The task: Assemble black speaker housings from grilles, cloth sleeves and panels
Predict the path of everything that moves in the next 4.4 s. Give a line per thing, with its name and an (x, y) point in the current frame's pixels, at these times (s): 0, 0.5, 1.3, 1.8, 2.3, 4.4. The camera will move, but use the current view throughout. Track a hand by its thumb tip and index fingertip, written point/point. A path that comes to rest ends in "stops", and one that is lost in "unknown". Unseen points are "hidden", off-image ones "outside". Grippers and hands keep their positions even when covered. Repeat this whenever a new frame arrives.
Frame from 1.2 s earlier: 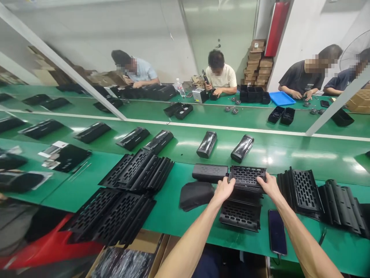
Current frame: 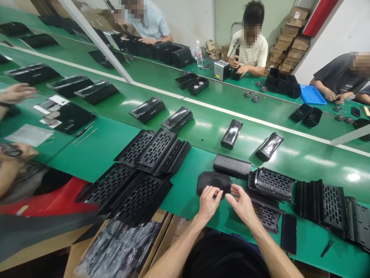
black perforated grille: (273, 184) (273, 184) (275, 184) (269, 191) (269, 192) hidden
black cloth sheet: (214, 183) (254, 191) (283, 183) (277, 191) (276, 191) hidden
glossy black speaker body: (269, 146) (269, 146) (269, 146) (269, 146) (269, 146) (303, 141)
left hand: (221, 191)/(221, 197) (241, 185)/(241, 182) (262, 168)/(257, 168) (255, 177)/(250, 173) (252, 181)/(250, 172) unknown
right hand: (227, 195)/(228, 191) (264, 188)/(261, 189) (296, 179)/(294, 180) (289, 186)/(285, 186) (291, 191)/(286, 186) (313, 139)/(301, 139)

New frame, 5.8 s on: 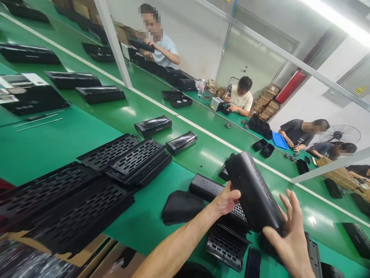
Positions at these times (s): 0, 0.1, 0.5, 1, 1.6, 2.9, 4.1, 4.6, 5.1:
black perforated grille: (263, 189) (261, 187) (268, 182) (282, 189) (283, 185) (272, 176) (272, 176) hidden hidden
glossy black speaker body: (254, 193) (253, 190) (260, 190) (270, 198) (267, 191) (261, 191) (255, 189) (254, 191) (256, 197)
left hand: (241, 194)/(249, 179) (242, 191)/(248, 174) (251, 193)/(258, 178) (244, 185)/(252, 150) (246, 187)/(255, 145) (244, 180)/(248, 150) unknown
right hand: (258, 217)/(281, 189) (253, 218)/(287, 198) (261, 216)/(288, 203) (275, 223)/(297, 206) (279, 223)/(298, 197) (279, 222)/(298, 198) (263, 201)/(281, 178) (261, 208)/(273, 181) (273, 220)/(283, 197)

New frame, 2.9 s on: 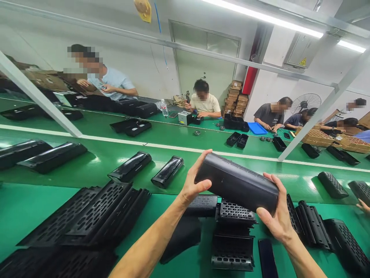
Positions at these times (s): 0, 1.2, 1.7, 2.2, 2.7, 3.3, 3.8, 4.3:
black perforated grille: (240, 166) (238, 166) hidden hidden hidden hidden (233, 199) (233, 198)
glossy black speaker body: (237, 184) (229, 185) (231, 186) (237, 189) (239, 193) (234, 191) stops
right hand: (259, 205)/(270, 175) (242, 192)/(244, 165) (245, 199)/(243, 170) (258, 205)/(263, 179) (257, 207)/(266, 179) (249, 198)/(256, 179) (257, 186)/(254, 178) (254, 194)/(254, 182)

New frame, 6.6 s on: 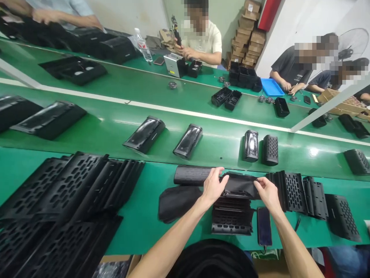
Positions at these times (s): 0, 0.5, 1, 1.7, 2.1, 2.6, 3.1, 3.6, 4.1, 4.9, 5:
glossy black speaker body: (250, 145) (250, 145) (250, 145) (250, 145) (250, 145) (250, 145) (250, 145) (253, 144) (247, 143) (233, 197) (232, 199)
black perforated grille: (239, 186) (242, 187) (240, 195) (239, 202) (238, 202) (235, 205) (233, 203) (214, 174) (210, 173) (221, 203) (219, 203)
black cloth sheet: (239, 186) (243, 186) (241, 197) (241, 205) (240, 204) (238, 207) (235, 202) (213, 171) (206, 171) hidden hidden
left hand: (226, 177)/(225, 171) (228, 174)/(229, 173) (221, 189)/(221, 176) (219, 192)/(220, 181) (219, 192)/(219, 181) (214, 194)/(216, 183) (219, 184)/(229, 188) (199, 168)/(220, 171) (197, 168)/(221, 168) (218, 186)/(230, 169) (219, 187)/(230, 169)
right hand: (254, 181)/(255, 183) (259, 180)/(260, 184) (258, 187)/(259, 191) (261, 196)/(260, 196) (260, 195)/(259, 196) (261, 195)/(258, 194) (251, 172)/(246, 174) (253, 147)/(259, 145) (247, 142)/(253, 136) (246, 190)/(254, 150) (245, 190)/(254, 150)

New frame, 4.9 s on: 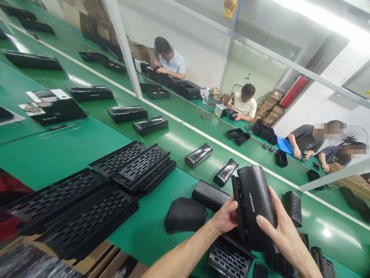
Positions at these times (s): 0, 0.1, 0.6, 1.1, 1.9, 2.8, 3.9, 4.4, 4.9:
glossy black speaker body: (257, 207) (256, 208) (255, 207) (263, 195) (270, 193) (277, 203) (260, 205) (254, 206) (250, 207)
black perforated grille: (240, 216) (240, 215) (242, 216) hidden hidden hidden (255, 219) (250, 217) (250, 207)
left hand: (238, 204)/(247, 195) (239, 205)/(248, 195) (244, 203)/(251, 193) (249, 195)/(250, 175) (241, 185)/(247, 147) (242, 184)/(252, 183) (240, 202)/(240, 177) (237, 198)/(235, 176) (234, 195)/(233, 178)
right hand: (259, 215)/(268, 187) (258, 215)/(268, 187) (258, 211)/(267, 183) (259, 221)/(291, 208) (283, 222)/(299, 198) unknown

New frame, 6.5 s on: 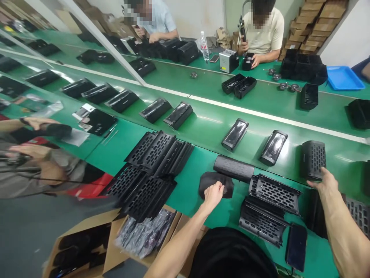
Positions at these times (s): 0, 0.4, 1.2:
black cloth sheet: (216, 185) (218, 188) (275, 194)
left hand: (222, 187)/(222, 190) (233, 196)/(232, 200) (257, 183)/(255, 181)
right hand: (321, 161)/(325, 165) (234, 194)/(235, 190) (292, 196)/(293, 197)

